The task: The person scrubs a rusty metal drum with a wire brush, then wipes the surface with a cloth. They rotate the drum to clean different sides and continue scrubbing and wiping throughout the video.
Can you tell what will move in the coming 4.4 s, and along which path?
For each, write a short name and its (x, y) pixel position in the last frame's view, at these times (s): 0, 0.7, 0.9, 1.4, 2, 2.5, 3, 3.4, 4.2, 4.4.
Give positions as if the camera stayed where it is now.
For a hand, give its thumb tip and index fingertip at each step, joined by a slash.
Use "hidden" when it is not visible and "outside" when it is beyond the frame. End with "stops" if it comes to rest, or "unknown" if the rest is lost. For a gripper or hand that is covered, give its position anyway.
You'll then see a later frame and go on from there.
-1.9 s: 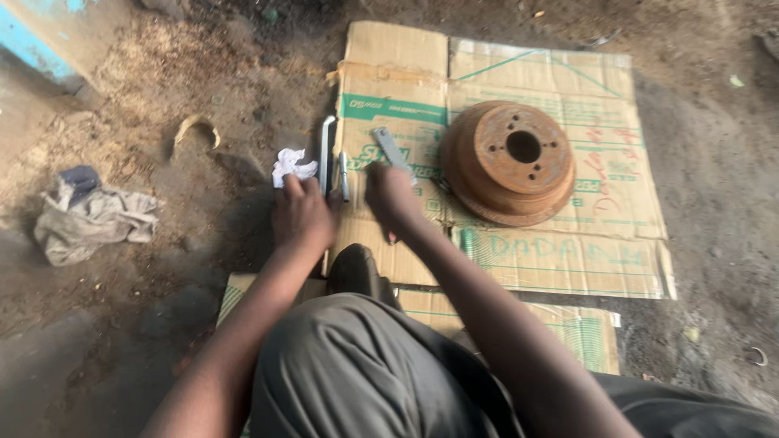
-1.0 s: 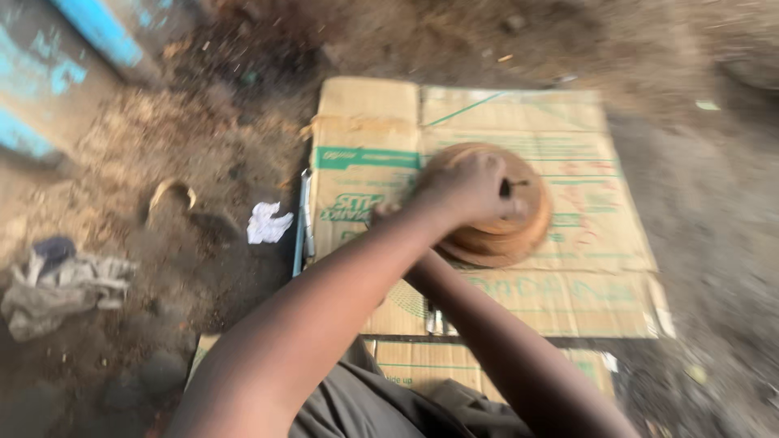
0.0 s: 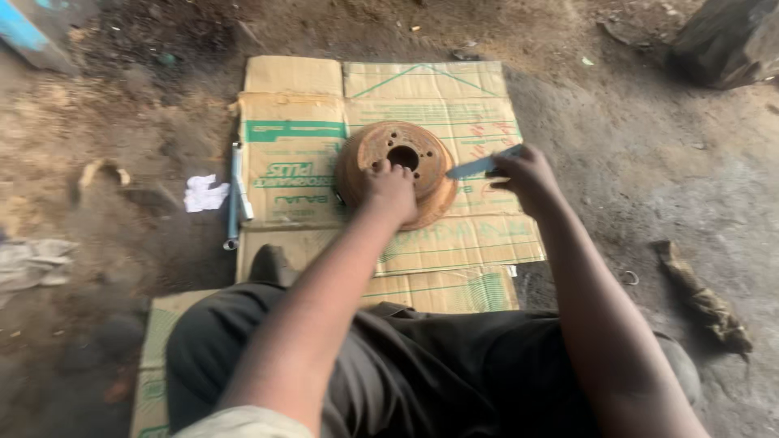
rusty brake drum: (397, 173) (419, 197) (414, 191) (403, 186) (402, 182) (403, 179) (400, 190) stops
flat metal scraper bar: (484, 163) (466, 174) (463, 173) (469, 144) (466, 149) (465, 142) (449, 169) (445, 175) (437, 160) (424, 167)
left hand: (410, 204)/(404, 167) (402, 176)/(355, 145) (408, 181)/(358, 149) (402, 180)/(346, 149) (421, 194)/(349, 145) (420, 191)/(352, 141) (420, 201)/(348, 153) (413, 188)/(348, 148) (404, 151)/(353, 149) (412, 146)/(362, 144)
right hand: (495, 151)/(496, 153) (496, 121)/(486, 145) (499, 106)/(492, 137) (486, 99)/(480, 122) (488, 103)/(469, 125) (505, 86)/(492, 118) (482, 102)/(475, 130) (464, 112)/(460, 140) (462, 115)/(448, 138) (462, 108)/(450, 136)

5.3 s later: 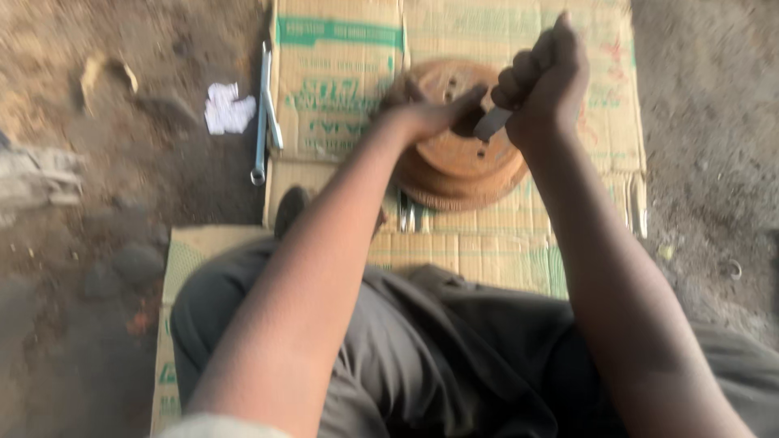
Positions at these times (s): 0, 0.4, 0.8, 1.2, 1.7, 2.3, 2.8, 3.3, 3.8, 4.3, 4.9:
flat metal scraper bar: (503, 113) (488, 135) (515, 110) (489, 135) (583, 110) (570, 108) (558, 105) (554, 114) (534, 129) (524, 141) (515, 143)
left hand: (477, 92)/(408, 82) (477, 78)/(457, 69) (474, 89)/(410, 82) (481, 80)/(415, 67) (478, 91)/(412, 87) (480, 96)/(410, 79) (477, 99)/(409, 70) (486, 102)/(408, 68) (478, 102)/(404, 80) (491, 107)/(411, 73) (490, 111)/(408, 79)
right hand: (537, 47)/(525, 79) (532, 46)/(520, 90) (558, 31)/(546, 73) (538, 50)/(527, 89) (664, 43)/(632, 78) (642, 29)/(618, 76) (625, 30)/(604, 72) (630, 32)/(613, 79) (602, 51)/(584, 84) (581, 68)/(567, 102) (571, 59)/(562, 95)

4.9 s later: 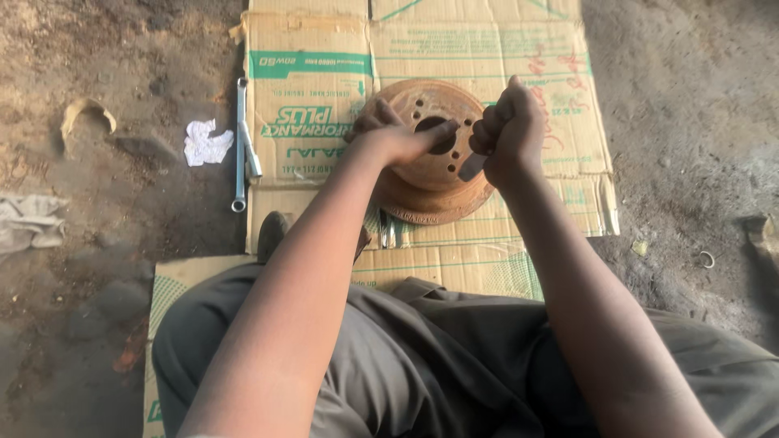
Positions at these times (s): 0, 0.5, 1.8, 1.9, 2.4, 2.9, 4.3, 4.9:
flat metal scraper bar: (481, 156) (471, 162) (482, 147) (502, 136) (495, 130) (491, 137) (485, 137) (477, 138)
left hand: (455, 127)/(376, 100) (443, 137)/(375, 93) (415, 131)/(384, 79) (413, 132)/(378, 81) (415, 128)/(380, 78) (417, 128)/(383, 83) (416, 133)/(384, 92) (405, 132)/(376, 87)
right hand: (524, 76)/(519, 109) (511, 89)/(508, 125) (546, 77)/(528, 107) (546, 74)/(536, 104) (537, 50)/(535, 82) (513, 64)/(521, 98) (551, 39)/(548, 77) (512, 58)/(512, 91)

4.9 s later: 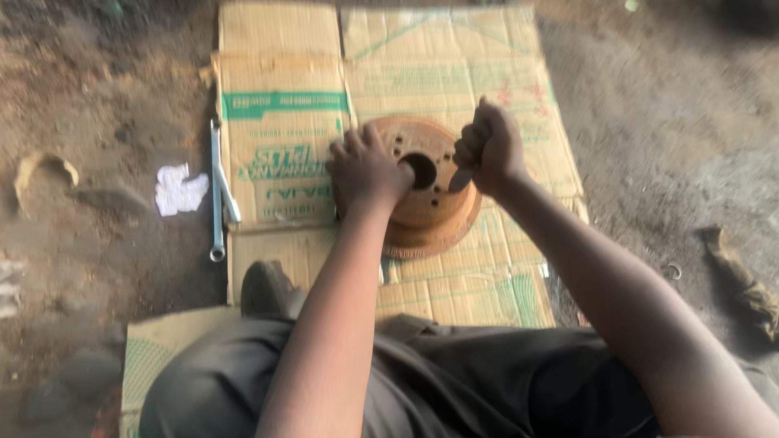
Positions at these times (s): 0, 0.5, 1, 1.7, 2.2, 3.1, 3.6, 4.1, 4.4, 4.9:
rusty brake drum: (414, 185) (413, 176) (414, 180) (414, 190) (414, 182) (412, 187) (407, 175) (416, 167) (412, 166) (409, 164)
flat metal scraper bar: (466, 170) (465, 174) (478, 136) (454, 172) (457, 181) (504, 153) (514, 156) (503, 172) (500, 172) (497, 167)
left hand: (397, 169)/(366, 127) (400, 164)/(372, 133) (398, 167)/(366, 132) (395, 176)/(365, 132) (399, 168)/(367, 129) (414, 161)/(392, 125) (451, 170)/(423, 185) (454, 148)/(433, 167) (453, 151)/(433, 156) (449, 152)/(429, 160)
right hand: (493, 96)/(496, 126) (506, 100)/(499, 128) (483, 108)/(481, 137) (486, 90)/(478, 119) (480, 101)/(479, 134) (507, 114)/(503, 114) (516, 114)/(508, 118) (546, 114)/(532, 143) (553, 109)/(538, 137) (551, 104)/(526, 128)

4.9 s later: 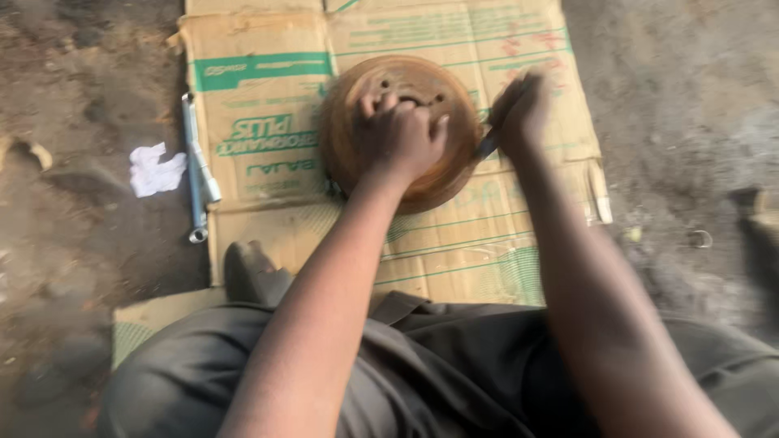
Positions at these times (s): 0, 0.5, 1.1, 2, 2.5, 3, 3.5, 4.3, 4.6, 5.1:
rusty brake drum: (399, 134) (397, 135) (395, 135) (394, 138) (393, 133) (392, 131) (388, 135) (391, 121) (393, 105) (386, 137)
flat metal scraper bar: (497, 135) (503, 121) (524, 115) (518, 117) (506, 117) (492, 143) (485, 148) (503, 116) stops
left hand: (443, 119)/(422, 128) (439, 126)/(418, 134) (437, 125)/(414, 126) (440, 123)/(412, 140) (447, 116)/(410, 124) (445, 115)/(414, 128) (441, 122)/(412, 136) (439, 110)/(407, 129) (443, 93)/(409, 124) (438, 120)/(402, 134)
right hand: (558, 63)/(529, 91) (548, 71)/(521, 94) (569, 100)/(545, 119) (605, 40)/(573, 89) (573, 42)/(542, 83) (541, 77)/(529, 110) (531, 87)/(522, 115) (557, 46)/(540, 78) (539, 76)/(519, 109) (565, 47)/(538, 77)

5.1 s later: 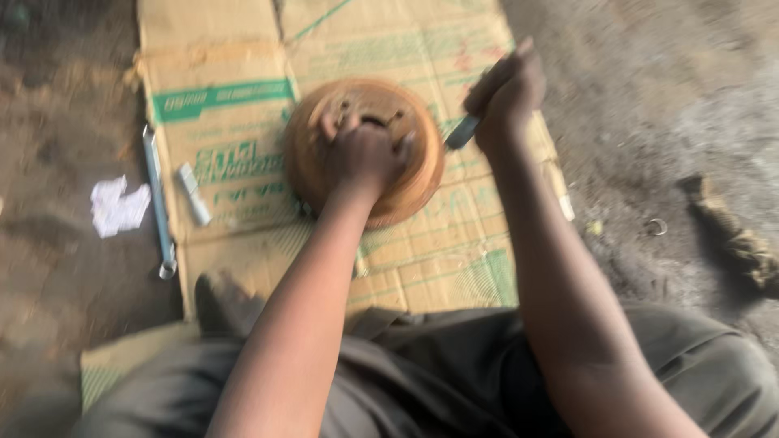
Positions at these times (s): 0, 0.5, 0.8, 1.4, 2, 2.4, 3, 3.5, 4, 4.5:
rusty brake drum: (364, 152) (364, 145) (363, 150) (371, 141) (371, 141) (369, 125) (366, 140) (372, 140) (367, 151) (367, 140)
flat metal scraper bar: (471, 123) (463, 136) (461, 143) (466, 156) (441, 174) (470, 125) (468, 132) (448, 161) (462, 107) (512, 113)
left hand: (412, 131)/(380, 147) (415, 124)/(385, 153) (390, 107)/(385, 111) (286, 149)/(278, 146) (280, 123)/(272, 118) (280, 142)/(278, 125) (305, 181)/(278, 119) (313, 163)/(285, 111) (417, 170)/(386, 128) (427, 157)/(388, 103)
right hand: (527, 54)/(504, 84) (514, 62)/(491, 93) (514, 79)/(492, 103) (532, 96)/(508, 127) (505, 108)/(484, 125) (498, 104)/(474, 118) (515, 79)/(487, 89) (501, 75)/(478, 91) (469, 89)/(492, 81) (518, 83)/(517, 74)

